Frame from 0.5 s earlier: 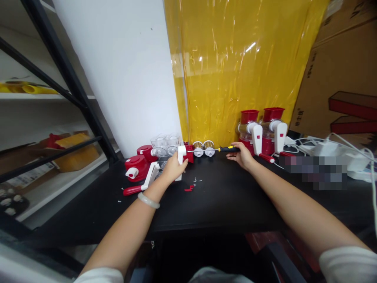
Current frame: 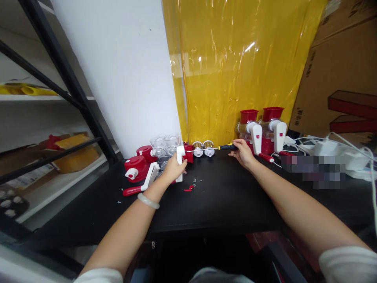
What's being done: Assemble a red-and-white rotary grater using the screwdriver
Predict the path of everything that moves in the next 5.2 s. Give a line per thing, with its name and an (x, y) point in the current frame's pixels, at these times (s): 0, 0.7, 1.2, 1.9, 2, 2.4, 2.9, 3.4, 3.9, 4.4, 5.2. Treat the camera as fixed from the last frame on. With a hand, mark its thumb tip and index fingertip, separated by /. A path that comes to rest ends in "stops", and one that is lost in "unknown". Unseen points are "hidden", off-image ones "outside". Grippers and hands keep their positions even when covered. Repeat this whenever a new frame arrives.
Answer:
right hand: (232, 143)/(236, 142) (233, 138)/(235, 143) (232, 140)/(234, 149) (232, 147)/(233, 143) (231, 147)/(233, 143) (231, 144)/(232, 143) (230, 140)/(231, 146) (231, 140)/(234, 149) (236, 140)/(233, 146) (231, 141)/(233, 145) (232, 141)/(233, 149)

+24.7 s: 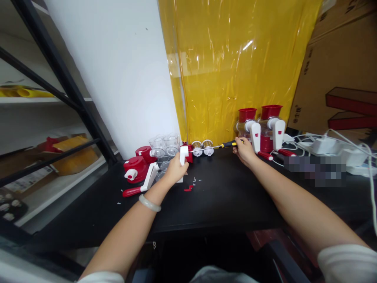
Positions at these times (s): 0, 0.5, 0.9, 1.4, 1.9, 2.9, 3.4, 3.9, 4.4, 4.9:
left hand: (186, 165)/(186, 159) (186, 165)/(186, 158) (186, 164)/(186, 159) (186, 165)/(186, 159) (185, 165)/(185, 159) (186, 163)/(185, 165) (186, 164)/(185, 164) (184, 165)/(184, 160) (183, 162)/(182, 155) (183, 161)/(179, 154)

